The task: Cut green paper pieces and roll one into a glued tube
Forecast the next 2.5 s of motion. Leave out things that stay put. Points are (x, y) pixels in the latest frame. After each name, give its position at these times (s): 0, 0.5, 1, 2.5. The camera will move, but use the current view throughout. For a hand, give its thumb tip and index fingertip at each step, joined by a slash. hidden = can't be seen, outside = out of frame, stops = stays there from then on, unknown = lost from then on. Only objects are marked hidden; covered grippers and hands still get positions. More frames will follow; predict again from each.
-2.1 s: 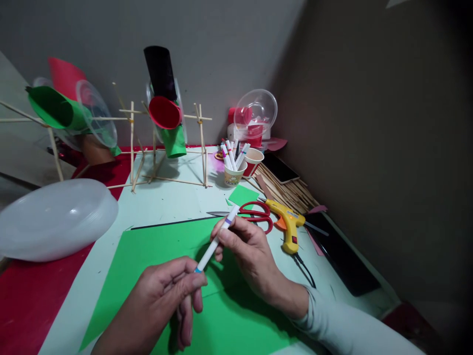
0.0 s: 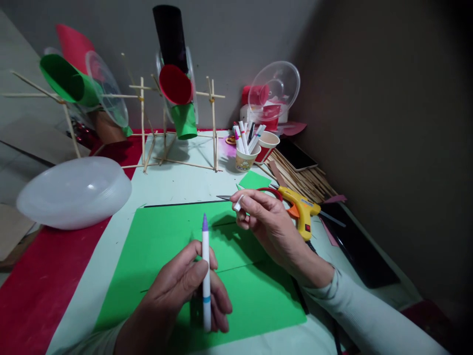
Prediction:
white marker with purple tip: (206, 273) (189, 245) (202, 255) (208, 276)
small white marker cap: (238, 204) (232, 206) hidden (209, 194)
left hand: (215, 255)/(216, 273) (197, 231)/(198, 236) (202, 244)/(210, 251) (196, 308)/(196, 288)
right hand: (241, 197)/(232, 202) (234, 201)/(232, 206) (235, 188)/(232, 188) (201, 285)/(181, 274)

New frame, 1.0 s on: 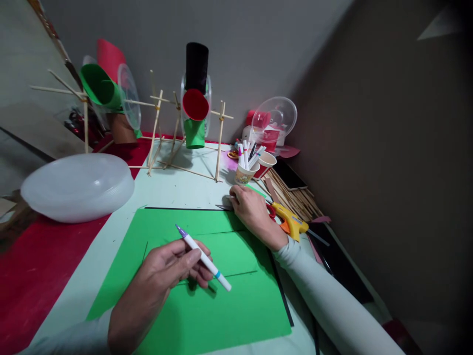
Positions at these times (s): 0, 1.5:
white marker with purple tip: (203, 257) (205, 280)
left hand: (205, 247)/(210, 255) (190, 311)/(189, 293)
right hand: (234, 198)/(231, 198) (198, 288)/(179, 276)

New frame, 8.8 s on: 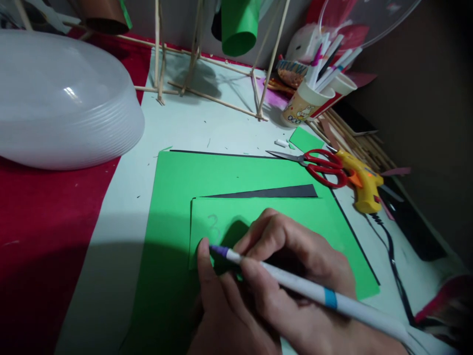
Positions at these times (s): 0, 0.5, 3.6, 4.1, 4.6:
white marker with purple tip: (302, 286) (325, 287) (281, 233) (278, 234) (280, 228)
right hand: (245, 254)/(256, 278) (278, 276)/(266, 250) (235, 224)/(246, 226) (235, 225)/(247, 229) (236, 219)/(247, 222)

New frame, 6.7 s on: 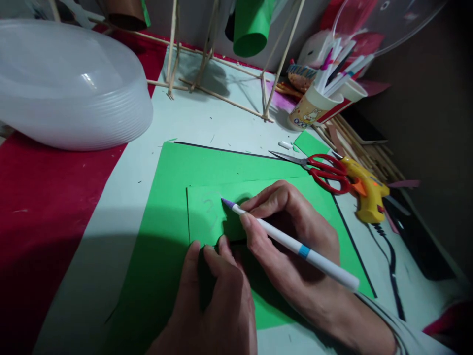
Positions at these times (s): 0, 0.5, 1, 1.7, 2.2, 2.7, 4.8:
white marker with purple tip: (285, 241) (285, 246) (295, 253) (303, 276) (285, 261) (329, 220) (335, 221)
right hand: (242, 224)/(251, 225) (237, 229)/(249, 235) (246, 229)/(261, 238) (245, 247)/(261, 262) (236, 240)/(249, 253) (285, 196)/(297, 209) (304, 206)/(308, 212)

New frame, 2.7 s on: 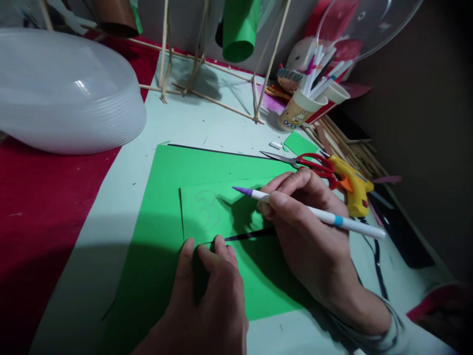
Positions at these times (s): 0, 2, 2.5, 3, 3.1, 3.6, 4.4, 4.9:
white marker with purple tip: (310, 212) (318, 214) (307, 215) (305, 216) (305, 217) (299, 217) (308, 228) (317, 231)
right hand: (272, 193)/(282, 204) (290, 201)/(294, 207) (278, 203)/(283, 211) (277, 205)/(282, 210) (277, 206)/(281, 210) (273, 210)/(278, 214) (277, 218)/(290, 224) (283, 219)/(298, 227)

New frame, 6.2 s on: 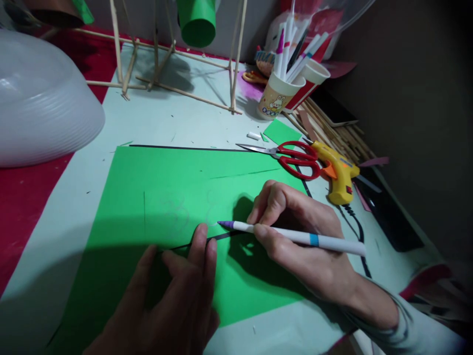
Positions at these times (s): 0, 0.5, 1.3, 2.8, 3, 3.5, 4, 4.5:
white marker with purple tip: (291, 236) (290, 211) (273, 211) (258, 219) (265, 224) (270, 224) (266, 233) (273, 243)
left hand: (212, 300)/(212, 258) (213, 293)/(214, 253) (212, 294)/(213, 249) (211, 296)/(214, 248) (209, 293)/(214, 246) (210, 299)/(214, 251) stops
right hand: (257, 228)/(274, 241) (259, 199)/(273, 209) (246, 200)/(254, 208) (230, 216)/(241, 219) (233, 218)/(247, 223) (236, 218)/(250, 223) (234, 225)/(249, 235) (241, 238)/(260, 247)

